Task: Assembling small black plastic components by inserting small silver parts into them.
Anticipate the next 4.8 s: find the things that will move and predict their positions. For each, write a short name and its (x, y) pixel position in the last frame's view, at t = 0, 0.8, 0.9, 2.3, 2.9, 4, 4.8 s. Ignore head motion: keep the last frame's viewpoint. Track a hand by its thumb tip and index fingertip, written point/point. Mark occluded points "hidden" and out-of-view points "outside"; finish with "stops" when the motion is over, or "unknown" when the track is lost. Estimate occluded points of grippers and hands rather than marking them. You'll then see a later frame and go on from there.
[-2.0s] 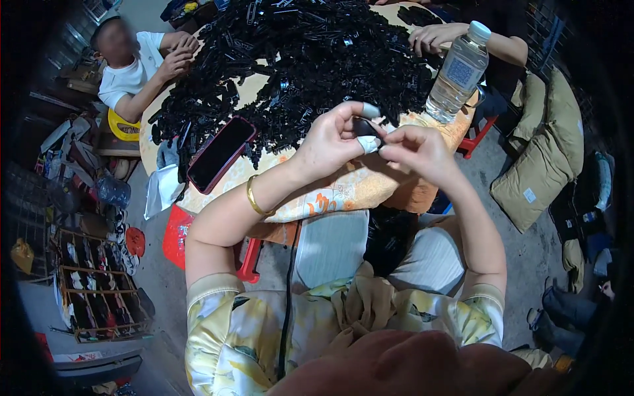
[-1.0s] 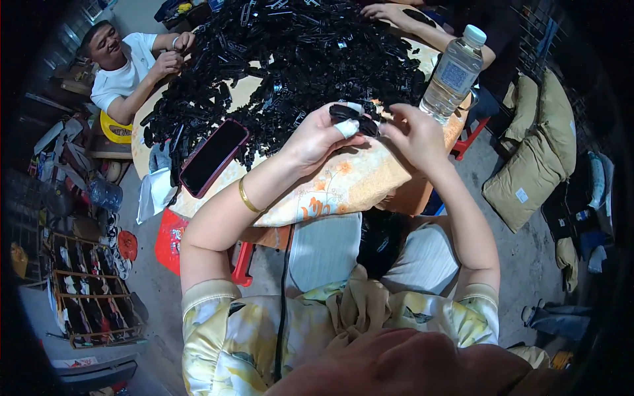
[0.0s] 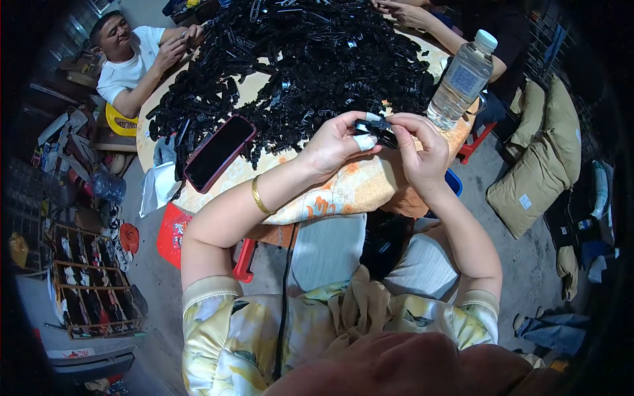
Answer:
left hand: (373, 139)/(377, 122) (375, 146)/(381, 127) (376, 146)/(383, 126) (351, 127)/(358, 108) (370, 139)/(375, 124) (301, 68)/(285, 61) (369, 112)/(370, 105)
right hand: (397, 126)/(396, 120) (382, 153)/(386, 137) (382, 153)/(386, 138) (393, 131)/(404, 120) (396, 145)/(392, 138) (387, 131)/(390, 121) (383, 140)/(387, 135)

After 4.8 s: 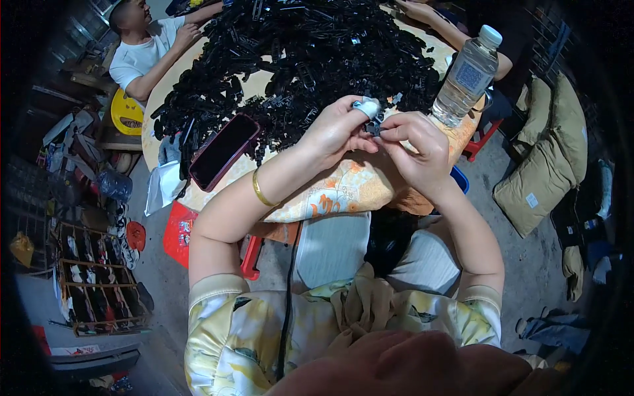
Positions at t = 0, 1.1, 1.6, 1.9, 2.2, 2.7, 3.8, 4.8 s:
black plastic component: (371, 119) (379, 116) (364, 148) (378, 142) (384, 150) hidden hidden hidden
black plastic component: hidden hidden hidden hidden hidden hidden (373, 117) (375, 136)
left hand: (373, 110)/(374, 103) (377, 121)/(384, 114) (374, 122)/(381, 142) (378, 153)/(384, 143) (379, 161)/(381, 141) (310, 73)/(290, 58) (372, 127)/(375, 110) (372, 139)/(380, 139)
right hand: (387, 138)/(392, 133) (401, 134)/(402, 128) (389, 154)/(388, 139) (391, 153)/(388, 131) (394, 159)/(395, 140) (384, 125)/(388, 113) (389, 125)/(389, 112) (389, 146)/(384, 132)

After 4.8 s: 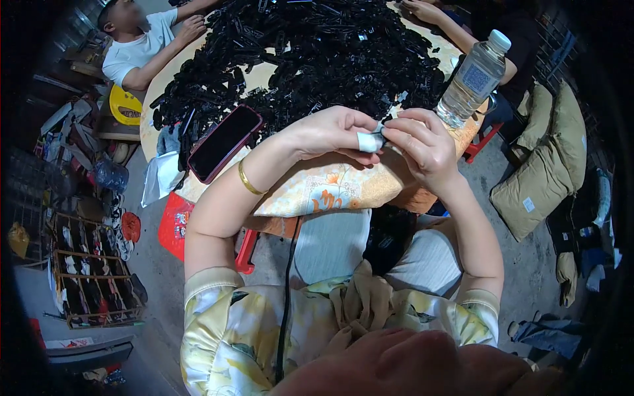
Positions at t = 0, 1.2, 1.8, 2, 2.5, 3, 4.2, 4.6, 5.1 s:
black plastic component: hidden hidden (373, 117) (372, 121) (374, 121) (387, 133) hidden hidden hidden
left hand: (377, 136)/(385, 137) (283, 73)/(275, 63) (378, 130)/(380, 112) (379, 134)/(383, 118) (380, 126)/(385, 114) (386, 141)/(390, 108) (378, 128)/(381, 112) (383, 136)/(384, 120) (375, 108)/(387, 123)
right hand: (393, 144)/(390, 130) (395, 130)/(393, 123) (410, 121)/(409, 114) (397, 133)/(395, 124) (401, 141)/(393, 130) (398, 151)/(400, 137) (404, 130)/(409, 121) (399, 136)/(397, 127) (409, 136)/(405, 128)

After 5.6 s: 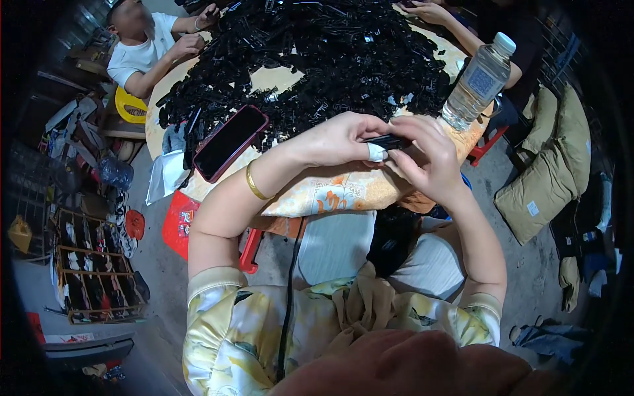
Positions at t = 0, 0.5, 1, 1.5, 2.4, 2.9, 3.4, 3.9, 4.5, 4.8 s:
black plastic component: (387, 142) (406, 173) hidden hidden hidden hidden hidden hidden hidden hidden
black plastic component: hidden hidden hidden (305, 66) (384, 113) (379, 116) (382, 135) (403, 159) hidden hidden
left hand: (387, 151)/(394, 139) (378, 125)/(381, 111) (311, 100)/(311, 85) (303, 77)/(299, 61) (385, 126)/(389, 104) (379, 107)/(390, 111) (383, 141)/(392, 137) (391, 166)/(397, 142) (311, 89)/(315, 75) (305, 81)/(307, 65)
right hand: (399, 150)/(397, 132) (419, 176)/(416, 160) (394, 115)/(393, 101) (404, 120)/(403, 113) (404, 127)/(407, 121) (416, 129)/(415, 119) (401, 151)/(398, 140) (414, 172)/(413, 156) (386, 143)/(392, 133) (396, 141)/(407, 135)

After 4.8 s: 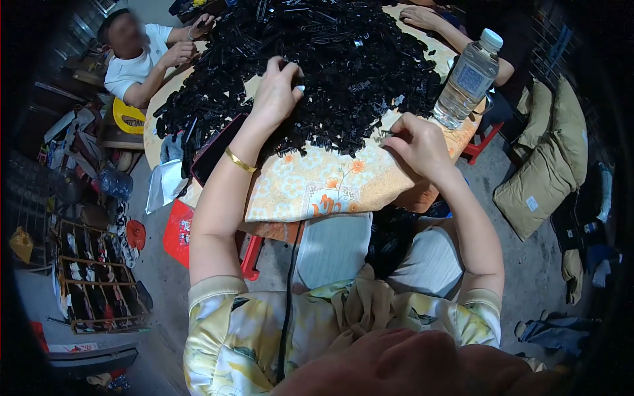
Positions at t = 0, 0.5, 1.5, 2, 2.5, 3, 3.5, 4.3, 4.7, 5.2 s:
black plastic component: (289, 71) (365, 121) (374, 129) (377, 141) (410, 191) hidden hidden hidden hidden hidden
left hand: (297, 87)/(297, 72) (371, 132)/(373, 116) (368, 115)/(385, 119) (380, 155)/(386, 134) (368, 174)/(382, 154) (269, 95)/(275, 82) (321, 99)/(324, 88) (325, 85)/(326, 77) (319, 81)/(310, 68) (310, 71)/(300, 66)
right hand: (388, 142)/(398, 136) (394, 134)/(393, 127) (399, 143)/(394, 133) (394, 147)/(395, 128) (418, 186)/(416, 174) (374, 134)/(374, 123) (387, 136)/(391, 128) (387, 128)/(389, 123) (390, 128)/(392, 124) (391, 131)/(393, 127)

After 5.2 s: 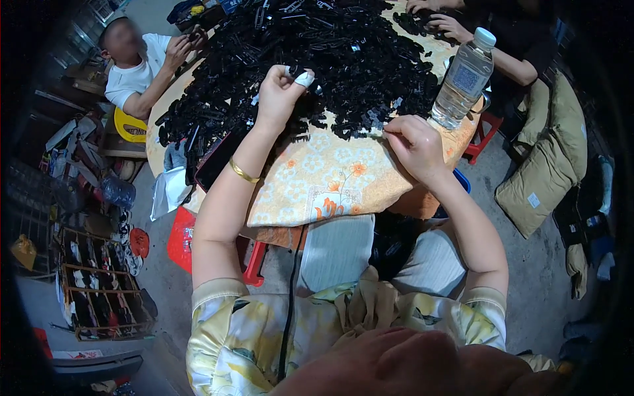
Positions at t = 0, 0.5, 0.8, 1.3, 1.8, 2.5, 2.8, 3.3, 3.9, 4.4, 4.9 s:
black plastic component: (306, 81) (364, 113) (367, 118) (366, 124) (408, 173) hidden hidden hidden hidden hidden hidden
black plastic component: hidden hidden hidden hidden hidden hidden hidden (348, 148) (368, 141) (362, 135) (369, 135)
left hand: (309, 77)/(300, 73) (360, 117)/(360, 95) (369, 128)/(368, 108) (371, 130)/(373, 114) (361, 115)/(363, 95) (312, 96)/(313, 83) (307, 91)/(311, 76) (349, 162)/(353, 146) (368, 149)/(371, 133) (368, 147)/(370, 132) (371, 143)/(374, 129)
right hand: (390, 133)/(392, 130) (389, 128)/(392, 122) (388, 135)/(387, 125) (380, 136)/(384, 115) (423, 185)/(418, 172) (462, 118)/(465, 113) (464, 118)/(471, 123) (378, 130)/(381, 115) (397, 130)/(406, 126) (383, 147)/(380, 138) (379, 151)/(379, 138)

